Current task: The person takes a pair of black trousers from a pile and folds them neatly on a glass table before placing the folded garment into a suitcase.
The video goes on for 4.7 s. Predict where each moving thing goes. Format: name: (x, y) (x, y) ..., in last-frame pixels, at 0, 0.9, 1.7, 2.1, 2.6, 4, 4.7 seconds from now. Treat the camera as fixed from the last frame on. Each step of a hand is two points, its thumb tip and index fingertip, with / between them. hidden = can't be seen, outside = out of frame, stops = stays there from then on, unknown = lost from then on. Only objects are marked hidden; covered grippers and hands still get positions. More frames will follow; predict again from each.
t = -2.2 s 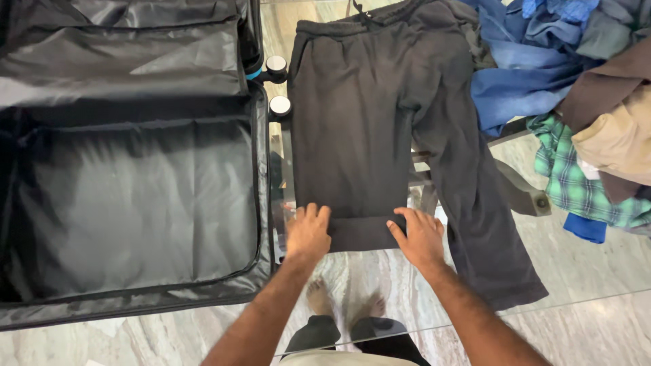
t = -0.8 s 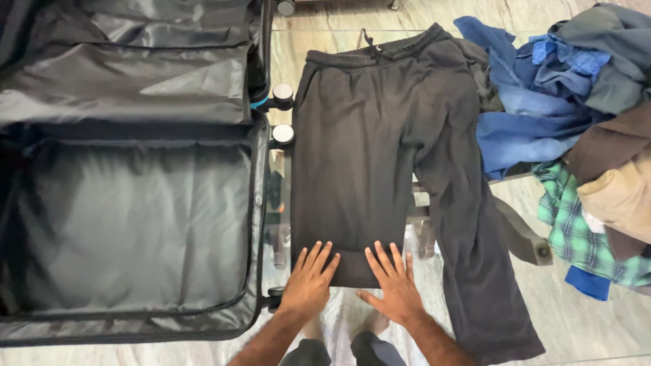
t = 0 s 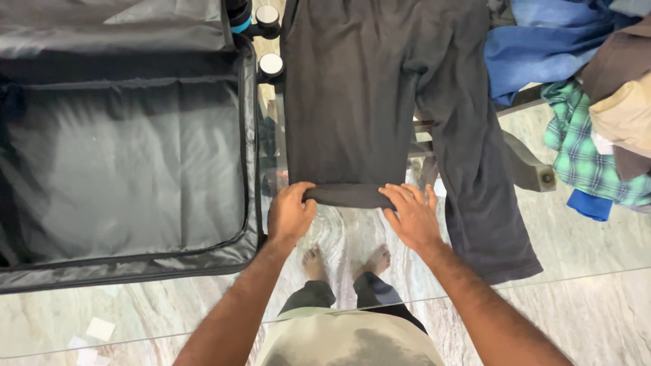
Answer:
black drawstring trousers: (395, 86) (400, 63) (402, 65) (401, 71) (408, 75) (413, 65) (418, 43)
left hand: (310, 200)/(313, 184) (341, 171)/(338, 140) (324, 183)/(329, 155) (311, 181)/(322, 160) (304, 174)/(311, 162) (324, 161)/(324, 124) (311, 89)/(313, 79)
right hand: (387, 212)/(383, 189) (360, 169)/(366, 141) (375, 186)/(374, 153) (379, 184)/(372, 159) (375, 186)/(368, 162) (376, 156)/(374, 124) (384, 88)/(393, 74)

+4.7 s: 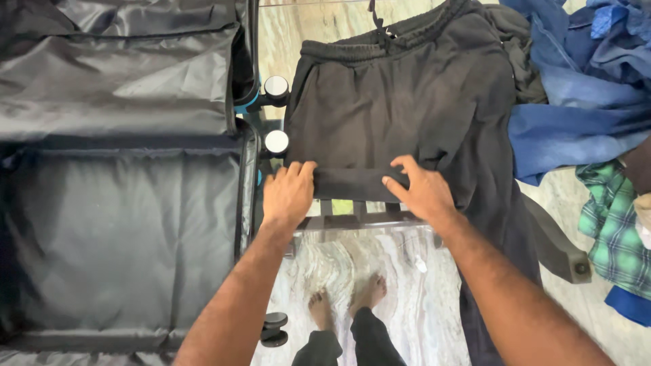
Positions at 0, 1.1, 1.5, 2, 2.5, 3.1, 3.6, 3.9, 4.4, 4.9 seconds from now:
black drawstring trousers: (422, 137) (430, 115) (422, 116) (430, 80) (435, 98) (457, 127) (463, 153) (469, 163) (486, 189) (495, 211)
left hand: (310, 179)/(312, 167) (400, 105)/(385, 69) (404, 69)/(385, 31) (411, 57)/(397, 21) (422, 144)/(409, 92) (439, 167)/(432, 125) (511, 304)/(493, 263) (517, 328)/(488, 285) (519, 357)/(505, 326) outside/(489, 343)
right hand: (386, 180)/(396, 163) (478, 162)/(494, 131) (474, 177)/(495, 145) (468, 164)/(487, 133) (496, 166)/(509, 139) (538, 160)/(556, 131) (520, 268)/(532, 236) (540, 291)/(555, 259) (539, 316)/(551, 285) (560, 364)/(583, 328)

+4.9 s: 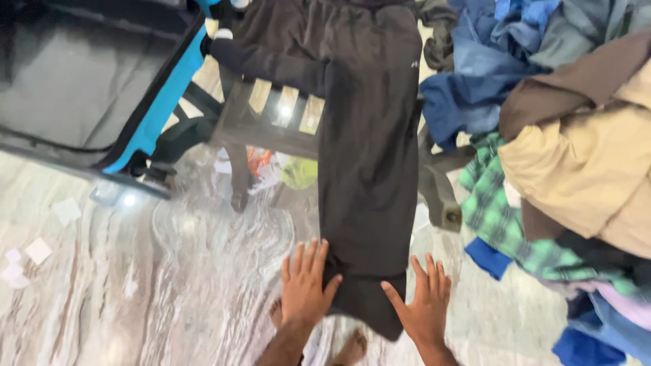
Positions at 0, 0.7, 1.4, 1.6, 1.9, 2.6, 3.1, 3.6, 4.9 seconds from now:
black drawstring trousers: (361, 117) (361, 205) (366, 185) (367, 180) (367, 173) (363, 183) (363, 176) (366, 159) (364, 130)
left hand: (340, 275)/(324, 239) (324, 340)/(307, 317) outside/(325, 342) outside/(320, 340) (316, 351)/(313, 341) (345, 314)/(350, 286) (326, 318)/(335, 281) (314, 324)/(327, 297) (345, 292)/(346, 266)
right hand: (386, 285)/(416, 257) (381, 348)/(407, 324) outside/(397, 340) outside/(394, 343) (404, 352)/(401, 336) (373, 311)/(377, 280) (372, 326)/(381, 281) (398, 327)/(392, 302) (380, 287)/(380, 264)

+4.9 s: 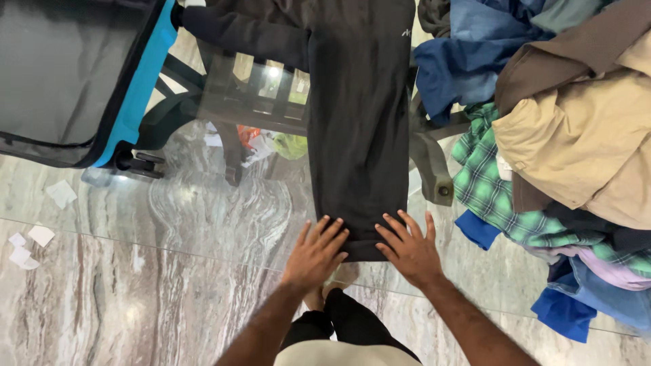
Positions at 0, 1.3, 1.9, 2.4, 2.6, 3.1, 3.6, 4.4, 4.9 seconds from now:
black drawstring trousers: (354, 91) (355, 70) (347, 62) (342, 40) (347, 40) (351, 39) (350, 54) (341, 31) (334, 20)
left hand: (346, 254)/(346, 230) (346, 248)/(349, 217) (337, 236)/(342, 219) (329, 216)/(330, 202) (331, 199)/(332, 185) (338, 205)/(351, 190) (338, 213)/(344, 185) (334, 201)/(341, 181) (327, 172)/(323, 157)
right hand: (379, 247)/(378, 225) (377, 244)/(378, 210) (393, 240)/(387, 212) (398, 209)/(392, 193) (397, 199)/(398, 183) (390, 208)/(388, 189) (388, 216)/(387, 184) (400, 196)/(394, 173) (393, 167)/(400, 144)

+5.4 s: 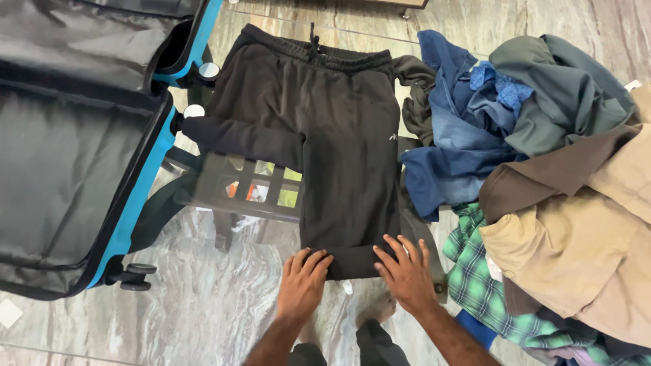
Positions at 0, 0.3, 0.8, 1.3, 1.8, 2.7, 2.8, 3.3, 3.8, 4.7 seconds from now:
black drawstring trousers: (328, 134) (327, 135) (329, 133) (325, 124) (329, 121) (323, 120) (324, 120) (326, 118) (318, 114) (311, 93)
left hand: (325, 272)/(329, 254) (324, 280)/(328, 250) (336, 276)/(336, 252) (333, 229)/(324, 218) (348, 257)/(349, 231) (334, 245)/(340, 219) (334, 244)/(341, 217) (336, 209)/(332, 197) (349, 217)/(345, 183) (322, 141)/(320, 128)
right hand: (379, 265)/(377, 247) (387, 279)/(381, 244) (403, 275)/(398, 248) (394, 229)/(402, 215) (385, 247)/(385, 222) (390, 242)/(388, 215) (391, 241)/(390, 217) (390, 209)/(392, 196) (378, 210)/(380, 177) (387, 145)/(395, 131)

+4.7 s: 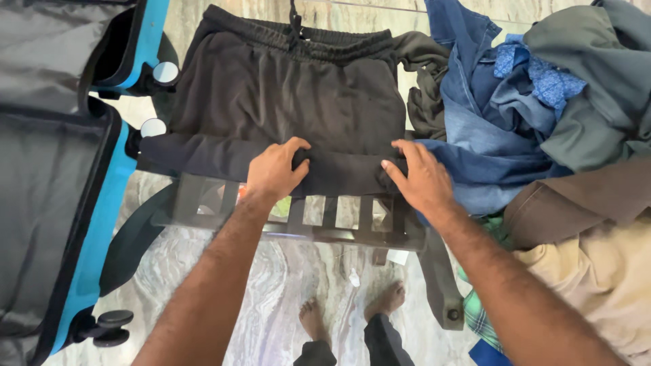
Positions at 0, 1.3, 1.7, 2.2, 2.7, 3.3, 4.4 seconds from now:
black drawstring trousers: (290, 107) (282, 203) (299, 281) (308, 295) (300, 282) (294, 292) (288, 315)
left hand: (307, 164)/(303, 148) (268, 293)/(252, 256) outside/(267, 336) outside/(336, 343) outside/(339, 328) (245, 255)/(235, 229) (179, 304)/(179, 292)
right hand: (385, 169)/(394, 149) (365, 282)/(349, 254) (386, 364)/(365, 332) (411, 353)/(452, 330) (412, 340)/(424, 328) (372, 256)/(392, 223) (402, 301)/(397, 284)

